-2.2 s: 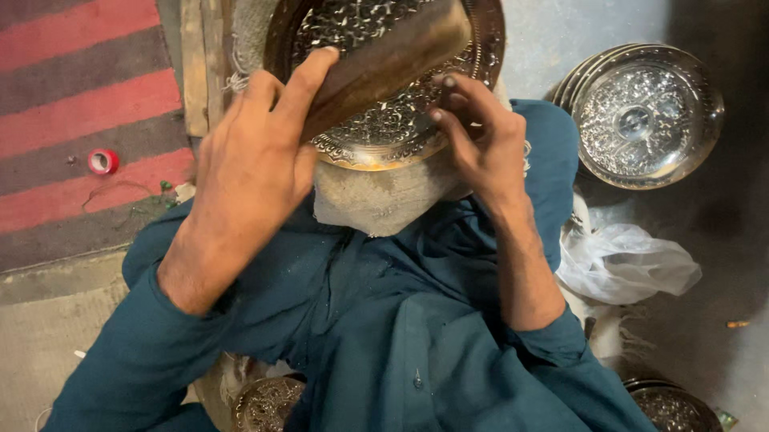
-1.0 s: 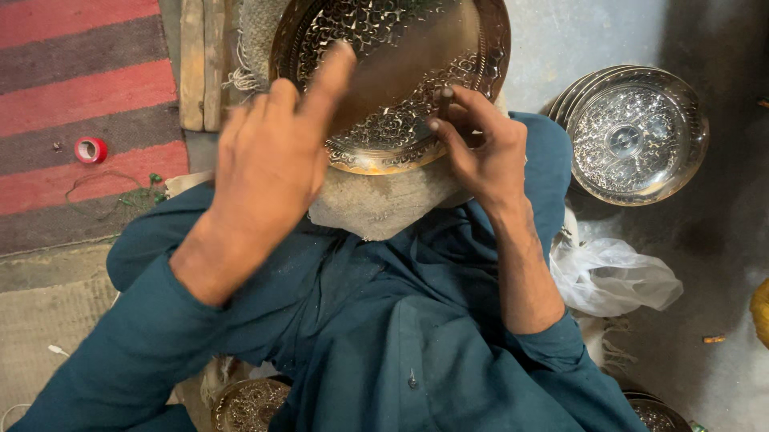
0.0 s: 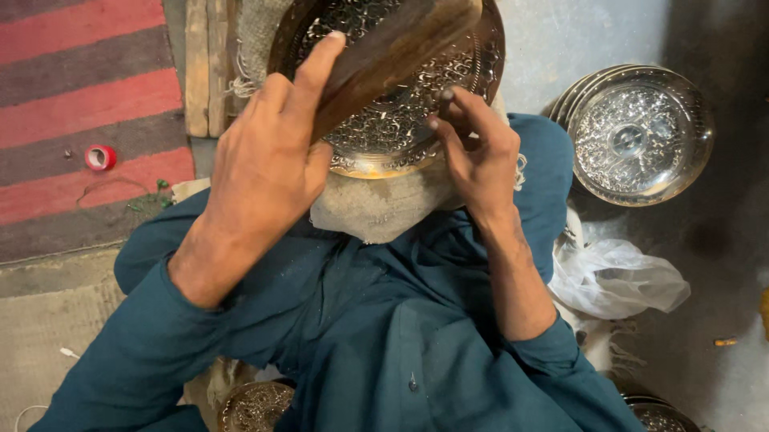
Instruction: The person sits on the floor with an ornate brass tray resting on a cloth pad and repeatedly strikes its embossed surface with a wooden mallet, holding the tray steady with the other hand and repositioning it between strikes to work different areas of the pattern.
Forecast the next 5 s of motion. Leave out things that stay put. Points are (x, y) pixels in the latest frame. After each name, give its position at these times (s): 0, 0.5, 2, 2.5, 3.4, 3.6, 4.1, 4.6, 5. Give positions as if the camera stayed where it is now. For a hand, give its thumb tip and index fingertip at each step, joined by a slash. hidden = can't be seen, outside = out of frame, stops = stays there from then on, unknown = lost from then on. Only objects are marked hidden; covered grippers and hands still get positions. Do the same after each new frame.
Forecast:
wooden mallet stick: (342, 89) (335, 102) (325, 118) (321, 123) (338, 119) (331, 118) (322, 126) (336, 105) (341, 105)
left hand: (306, 137)/(340, 52) (303, 148)/(324, 64) (299, 136)/(340, 61) (305, 142)/(330, 58) (315, 163)/(329, 79) (310, 150)/(332, 66) (302, 155)/(337, 72) (306, 145)/(327, 68) (305, 146)/(327, 64)
right hand: (436, 122)/(450, 89) (443, 123)/(451, 83) (441, 120)/(450, 85) (442, 123)/(450, 82) (449, 113)/(455, 77) (447, 119)/(453, 78) stops

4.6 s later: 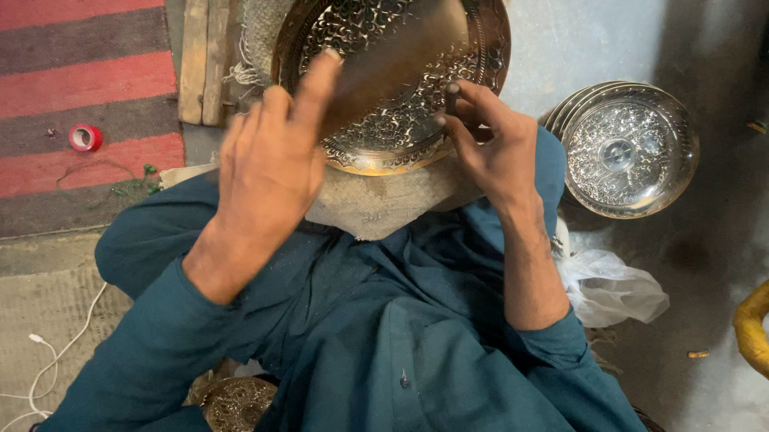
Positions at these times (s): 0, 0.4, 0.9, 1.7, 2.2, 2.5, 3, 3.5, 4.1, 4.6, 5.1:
wooden mallet stick: (336, 100) (343, 101) (327, 116) (347, 111) (337, 118) (355, 99) (334, 116) (352, 97) (321, 108) (309, 202) (317, 304)
small metal chisel: (451, 102) (449, 104) (450, 102) (457, 97) (456, 103) (456, 97) (454, 100) (452, 97) (452, 99) (582, 74) (552, 37)
left hand: (303, 139)/(330, 62) (303, 139)/(331, 57) (300, 134)/(341, 54) (322, 161)/(335, 70) (312, 144)/(348, 62) (313, 135)/(346, 64) (301, 129)/(345, 62) (303, 131)/(343, 55) (294, 114)/(341, 46) (297, 236)/(309, 167) (294, 245)/(288, 221)
right hand: (443, 120)/(455, 80) (442, 121)/(454, 84) (446, 118)/(454, 79) (452, 111)/(459, 73) (448, 112)/(460, 77) (450, 111)/(463, 77) (446, 112)/(455, 74) (450, 114)/(457, 76) (450, 109)/(453, 74) (576, 70)/(602, 53) (541, 39)/(529, 27)

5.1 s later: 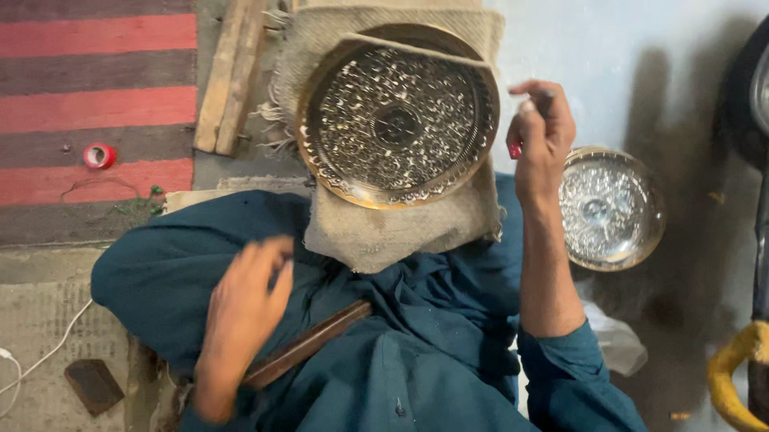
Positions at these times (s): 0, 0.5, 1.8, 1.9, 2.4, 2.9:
wooden mallet stick: (306, 344) (306, 344) (306, 344) (306, 344) (310, 326) (287, 260)
small metal chisel: (537, 106) (530, 67) (539, 74) (535, 108) (483, 202) (426, 181)
beige cord: (415, 50) (422, 56) (416, 71) (400, 68) stops
left hand: (288, 274)/(285, 250) (312, 102)/(310, 87) (337, 38)/(350, 35) (291, 67)/(300, 49) (309, 350)/(314, 312) (284, 292)/(294, 265)
right hand: (528, 106)/(517, 95) (503, 73)/(496, 70) (528, 35)/(515, 62) (518, 87)/(527, 102) (470, 208)/(478, 192) (415, 187)/(424, 171)

